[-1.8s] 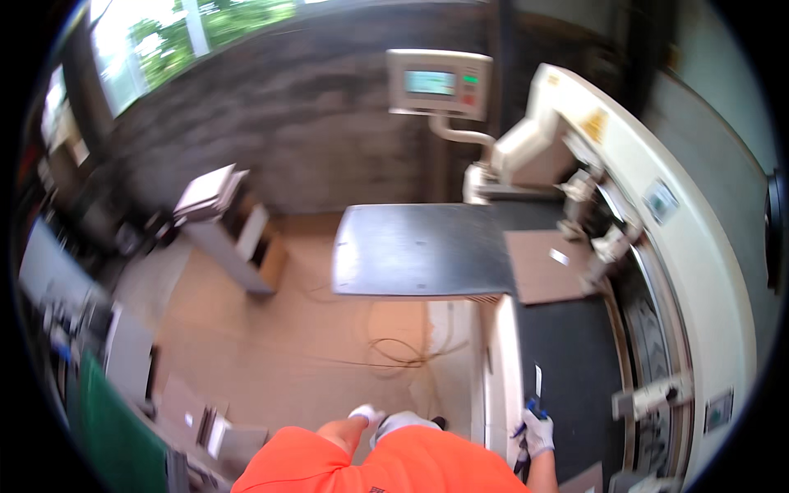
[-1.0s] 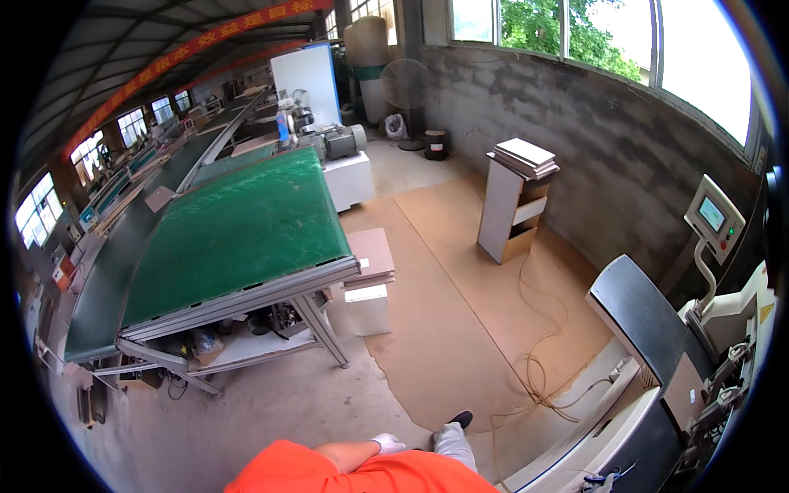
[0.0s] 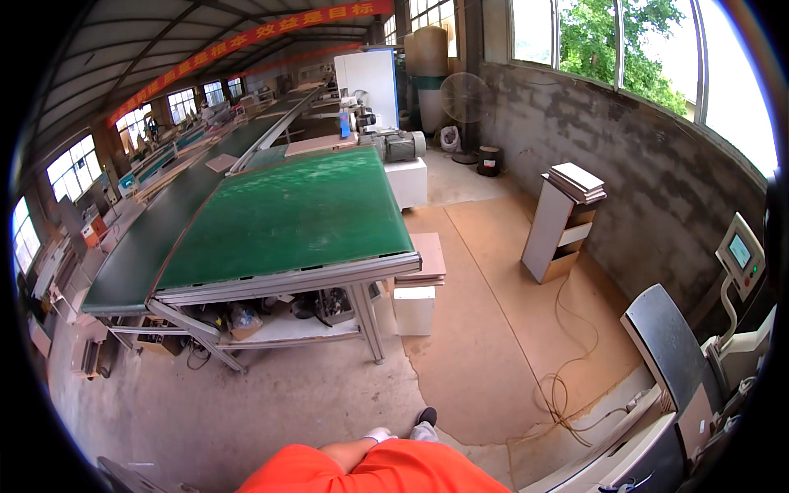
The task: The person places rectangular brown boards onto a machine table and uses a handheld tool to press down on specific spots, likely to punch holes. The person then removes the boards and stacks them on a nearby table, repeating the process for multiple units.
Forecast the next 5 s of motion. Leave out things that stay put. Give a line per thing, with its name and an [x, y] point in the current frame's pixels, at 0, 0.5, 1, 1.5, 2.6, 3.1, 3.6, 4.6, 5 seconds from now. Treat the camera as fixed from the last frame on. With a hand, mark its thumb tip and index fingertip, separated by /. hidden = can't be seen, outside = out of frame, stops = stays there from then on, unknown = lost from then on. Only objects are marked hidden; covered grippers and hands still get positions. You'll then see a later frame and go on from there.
brown rectangular board with white label: [695, 423] [695, 423] [695, 423] [695, 423] [699, 420] [684, 416] [677, 403] [691, 427] [694, 430]
blue and black air blow gun: [620, 487] [617, 492] outside outside [614, 476] [620, 471] [620, 473] [635, 473] [646, 466]
left hand: [402, 438]/[392, 437] [397, 448]/[388, 448] [432, 425]/[424, 425] [615, 413]/[616, 404] [662, 429]/[674, 421] [651, 391]/[664, 390] [637, 379]/[653, 375] [650, 422]/[667, 419] [657, 431]/[673, 429]
right hand: [624, 488]/[614, 480] [621, 491]/[606, 487] outside outside [615, 467]/[608, 467] [621, 462]/[613, 463] [621, 463]/[613, 467] [640, 462]/[626, 471] [649, 456]/[635, 469]

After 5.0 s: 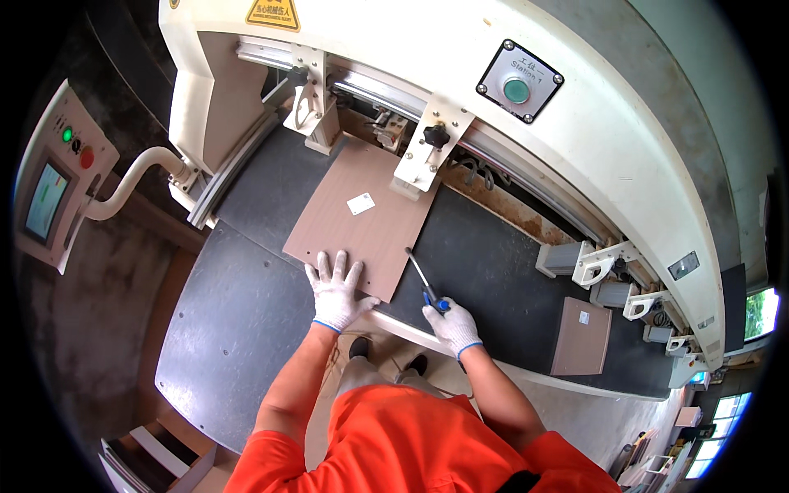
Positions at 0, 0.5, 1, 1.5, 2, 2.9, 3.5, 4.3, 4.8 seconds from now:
brown rectangular board with white label: [364, 218] [361, 214] [343, 206] [342, 207] [344, 206] [344, 208] [348, 208] [350, 208] hidden
blue and black air blow gun: [432, 295] [401, 272] [375, 257] [381, 258] [516, 234] [464, 370] [453, 383] [493, 339] [490, 337]
left hand: [374, 302]/[358, 264] [351, 290]/[325, 242] [320, 271]/[291, 222] [320, 270]/[290, 223] [319, 271]/[289, 223] [314, 268]/[286, 222] [341, 282]/[319, 241] [340, 286]/[324, 254] unknown
right hand: [425, 308]/[436, 307] [392, 287]/[395, 276] [369, 271]/[377, 267] [374, 271]/[383, 261] [492, 249]/[514, 223] [454, 383]/[458, 385] [448, 395]/[450, 389] [488, 341]/[483, 347] [485, 342]/[482, 351]

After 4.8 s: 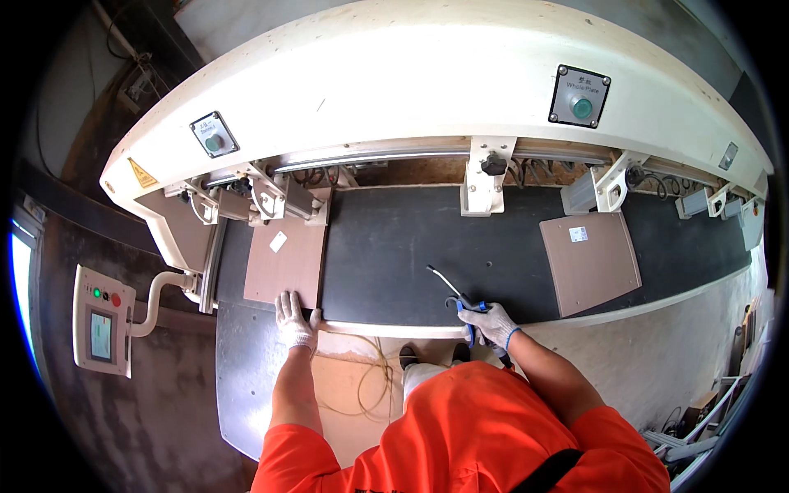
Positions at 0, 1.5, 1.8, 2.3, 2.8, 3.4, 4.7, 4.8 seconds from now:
blue and black air blow gun: [466, 304] [469, 303] [477, 304] [396, 308] [335, 289] [330, 283] stops
right hand: [460, 313]/[465, 322] [463, 309]/[468, 318] [472, 312]/[474, 317] [385, 316]/[394, 318] [327, 302]/[339, 292] [324, 294]/[330, 290] stops

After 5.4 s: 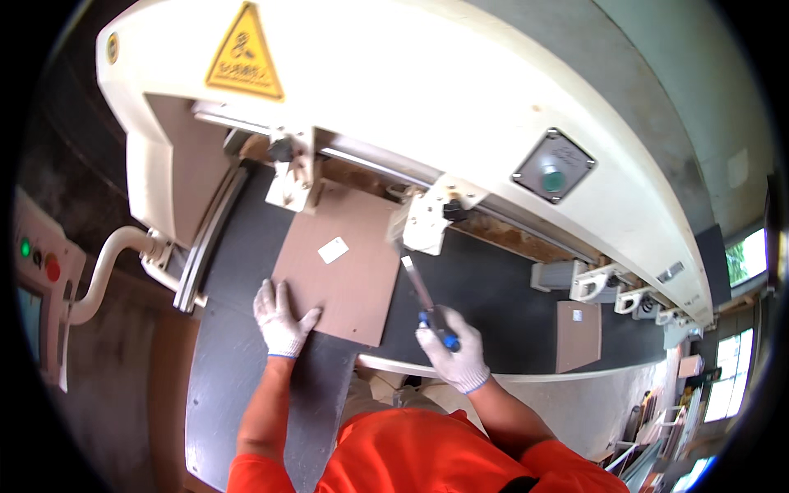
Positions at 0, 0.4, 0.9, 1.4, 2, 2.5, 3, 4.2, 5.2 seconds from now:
brown rectangular board with white label: [339, 263] [354, 271] [345, 268] [336, 265] [347, 275] [365, 285] [368, 288] [365, 287] [411, 346]
blue and black air blow gun: [435, 319] [539, 281] [433, 331] [351, 223] [371, 329] [402, 342] [403, 338] [404, 336] [487, 341]
right hand: [422, 331]/[432, 308] [518, 291]/[531, 273] [425, 343]/[436, 333] [343, 235]/[351, 245] [369, 343]/[379, 343] [397, 355]/[406, 361] [397, 347]/[400, 353] [398, 345]/[401, 353] [483, 352]/[482, 346]

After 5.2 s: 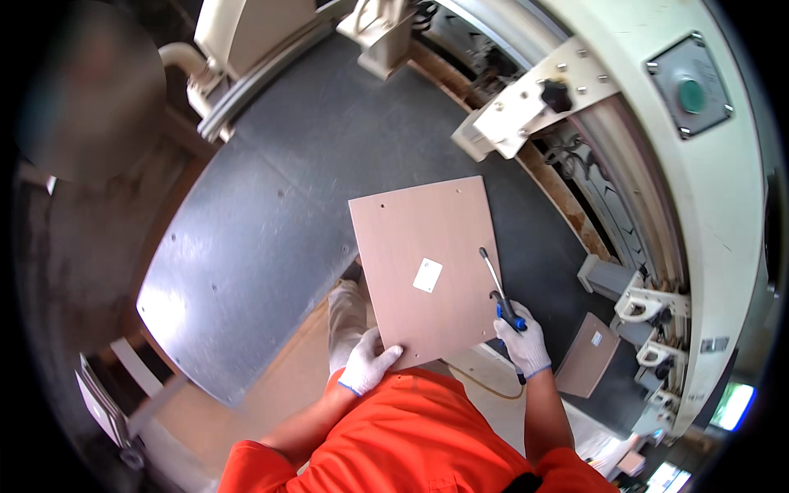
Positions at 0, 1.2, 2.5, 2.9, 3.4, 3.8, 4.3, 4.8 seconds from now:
brown rectangular board with white label: [427, 271] [418, 260] hidden hidden hidden [418, 253] stops
blue and black air blow gun: [507, 309] [471, 270] outside outside outside outside [510, 425] [508, 400]
left hand: [397, 348]/[387, 331] [377, 316]/[378, 310] outside outside outside [416, 491]/[420, 488] [406, 457]/[411, 455] [404, 360]/[400, 370]
right hand: [497, 318]/[498, 312] [467, 286]/[473, 286] outside outside outside outside/[441, 489] [500, 432]/[499, 431] [495, 410]/[494, 407]

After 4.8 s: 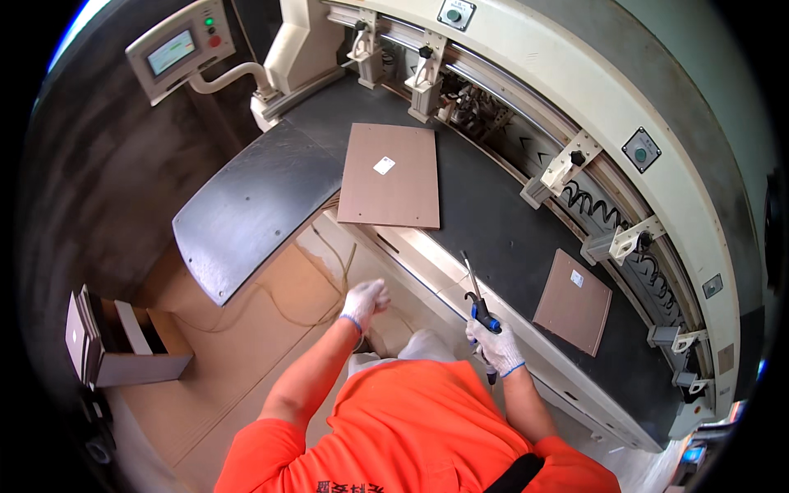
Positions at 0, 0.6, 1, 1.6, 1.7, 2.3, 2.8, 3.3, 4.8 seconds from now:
brown rectangular board with white label: [390, 175] [349, 193] [323, 222] [324, 227] [324, 225] [369, 135] [369, 122] stops
blue and black air blow gun: [482, 311] [452, 214] [425, 206] [417, 208] [417, 208] [417, 162] [413, 145] [412, 142] [426, 126]
left hand: [381, 278]/[377, 288] [304, 247]/[316, 246] [278, 293]/[292, 297] [278, 298]/[289, 302] [278, 297]/[290, 301] [342, 210]/[325, 186] [334, 165]/[320, 139] stops
right hand: [470, 320]/[471, 325] [442, 223]/[446, 229] [419, 215]/[426, 220] [412, 215]/[418, 223] [411, 215]/[417, 223] [408, 170]/[417, 165] [405, 152]/[411, 153] [403, 150]/[409, 149] [412, 128]/[427, 120]

